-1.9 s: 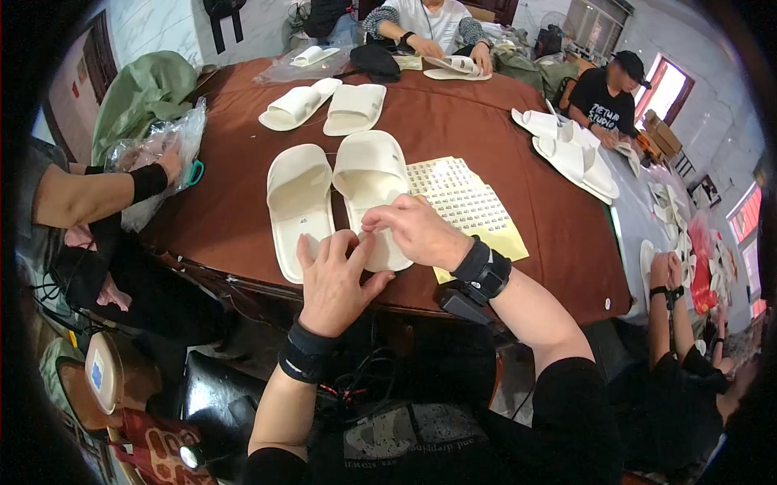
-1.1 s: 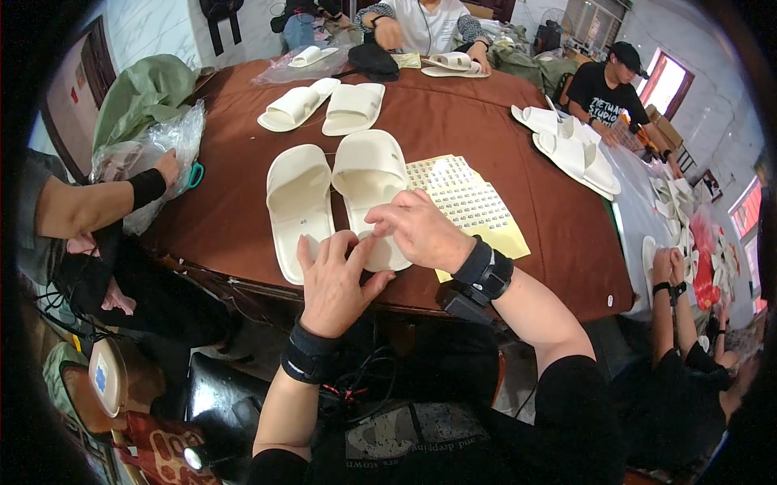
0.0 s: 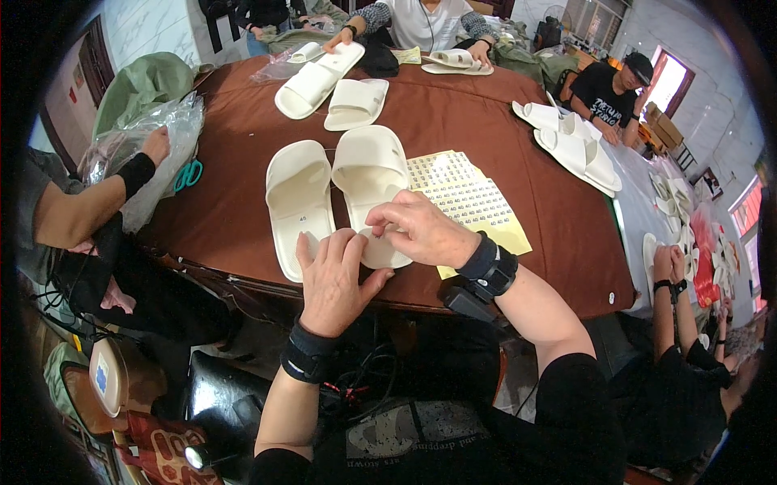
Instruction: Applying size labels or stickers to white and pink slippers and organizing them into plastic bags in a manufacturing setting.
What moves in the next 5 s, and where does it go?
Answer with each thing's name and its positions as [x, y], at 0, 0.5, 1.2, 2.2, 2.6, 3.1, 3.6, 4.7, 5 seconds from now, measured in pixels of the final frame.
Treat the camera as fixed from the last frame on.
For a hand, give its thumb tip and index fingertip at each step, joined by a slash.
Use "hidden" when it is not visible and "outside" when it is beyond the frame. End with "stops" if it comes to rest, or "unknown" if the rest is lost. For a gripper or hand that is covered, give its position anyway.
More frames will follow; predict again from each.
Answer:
small size sticker: hidden hidden [376, 231] [267, 269] [236, 280] [239, 279] [236, 277] hidden hidden
left hand: [385, 272]/[365, 239] [391, 273]/[369, 241] [370, 247]/[367, 233] [263, 262]/[260, 267] [232, 282]/[232, 286] [241, 281]/[236, 279] [255, 291]/[240, 277] [274, 281]/[274, 270] [373, 271]/[376, 250]
right hand: [392, 230]/[374, 223] [391, 227]/[383, 218] [385, 224]/[379, 212] [394, 224]/[387, 213] stops

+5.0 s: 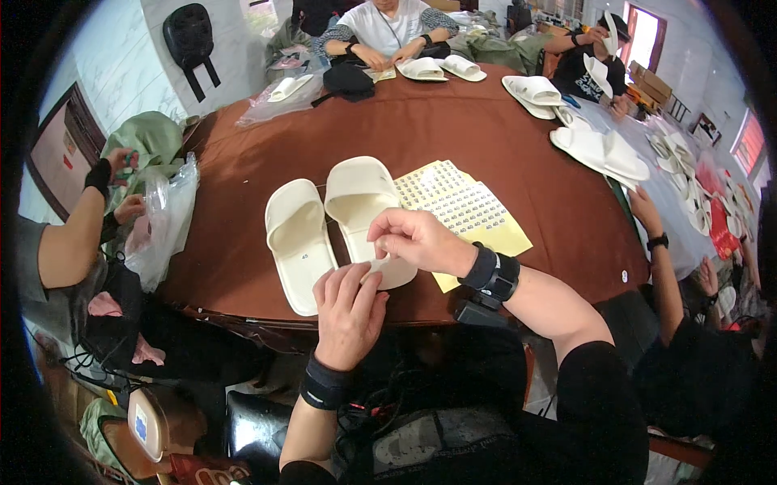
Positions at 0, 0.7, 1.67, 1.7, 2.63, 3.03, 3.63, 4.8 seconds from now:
right hand: [382, 243]/[372, 240] [440, 166]/[429, 161] [495, 227]/[483, 219] stops

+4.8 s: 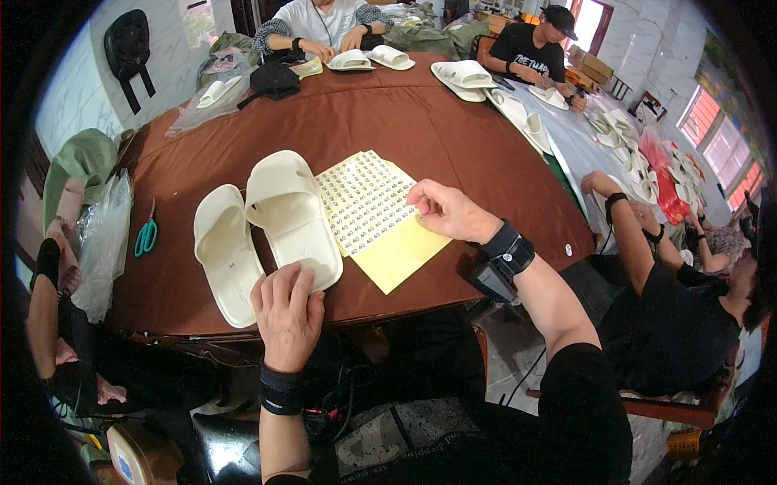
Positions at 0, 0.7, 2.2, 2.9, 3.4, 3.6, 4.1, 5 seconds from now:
white slide slipper: [293, 219] [293, 219] [293, 219] [293, 219] [293, 219] [293, 219] [301, 224] [267, 162]
small size sticker: [415, 212] [317, 242] [298, 248] [297, 247] [297, 247] [297, 247] [297, 247] hidden
right hand: [423, 220]/[413, 206] [334, 232]/[311, 220] [300, 227]/[288, 226] [306, 230]/[296, 229] [305, 225]/[296, 223] [302, 198]/[295, 196] [292, 198]/[286, 167] [271, 112]/[286, 60]

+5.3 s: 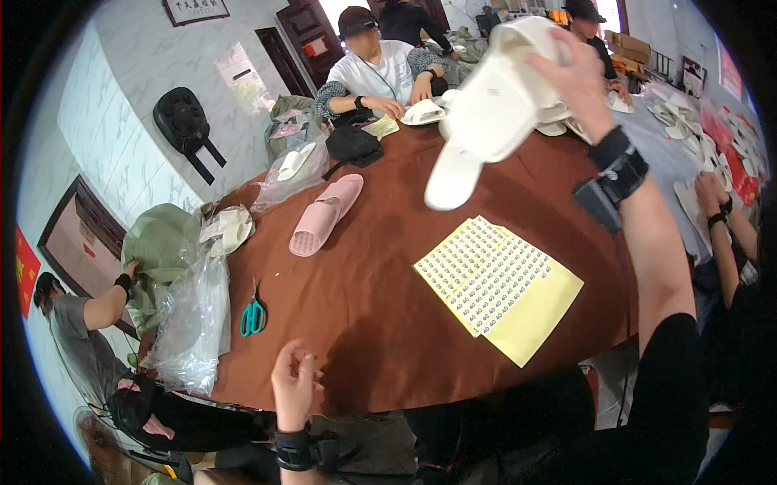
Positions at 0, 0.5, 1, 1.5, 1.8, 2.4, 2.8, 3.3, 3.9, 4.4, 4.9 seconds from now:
white slide slipper: [504, 95] [533, 143] stops
white slide slipper: [454, 170] [607, 164] stops
pink slide slipper: [316, 227] [316, 227] [312, 228] [303, 245] [311, 302] [286, 369] [347, 390] [388, 358] [393, 323] [406, 296] [412, 303]
pink slide slipper: [342, 194] [342, 194] [342, 194] [346, 211] [366, 256] [358, 275] [345, 297] [345, 297] [355, 273] [353, 280] [357, 338]
left hand: [307, 357]/[303, 344] [269, 249]/[275, 253] [295, 245]/[297, 242] [283, 268]/[281, 255] [281, 325]/[284, 309] [252, 398]/[245, 370] [341, 439]/[323, 419] [447, 423]/[419, 386] [328, 317]/[315, 300] [353, 323]/[333, 306] [387, 385]/[356, 365]
right hand: [522, 64]/[546, 37] [554, 143]/[553, 127] [543, 178]/[536, 173] [549, 179]/[543, 177] [544, 176]/[537, 176] [492, 243]/[482, 242] [446, 403]/[396, 374] [452, 375]/[426, 342] [447, 305]/[434, 297] [445, 241]/[439, 227] [421, 240]/[413, 224]

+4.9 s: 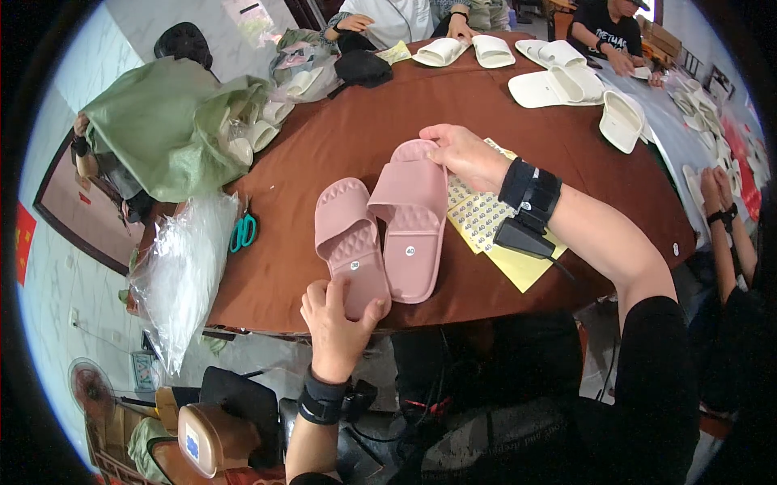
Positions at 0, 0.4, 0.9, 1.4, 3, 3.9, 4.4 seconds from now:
pink slide slipper: [412, 218] [412, 220] [411, 221] [426, 227] [413, 217] stops
pink slide slipper: [351, 245] [359, 261] [360, 263] [361, 263] [351, 251] stops
left hand: [378, 303]/[347, 278] [391, 319]/[363, 294] [395, 326]/[368, 299] [393, 328]/[367, 299] [409, 319]/[377, 294] stops
right hand: [428, 152]/[420, 138] [404, 160]/[402, 151] [394, 198]/[390, 162] [423, 217]/[402, 171] [382, 268]/[367, 261] [380, 266]/[369, 259] [374, 263]/[362, 256]

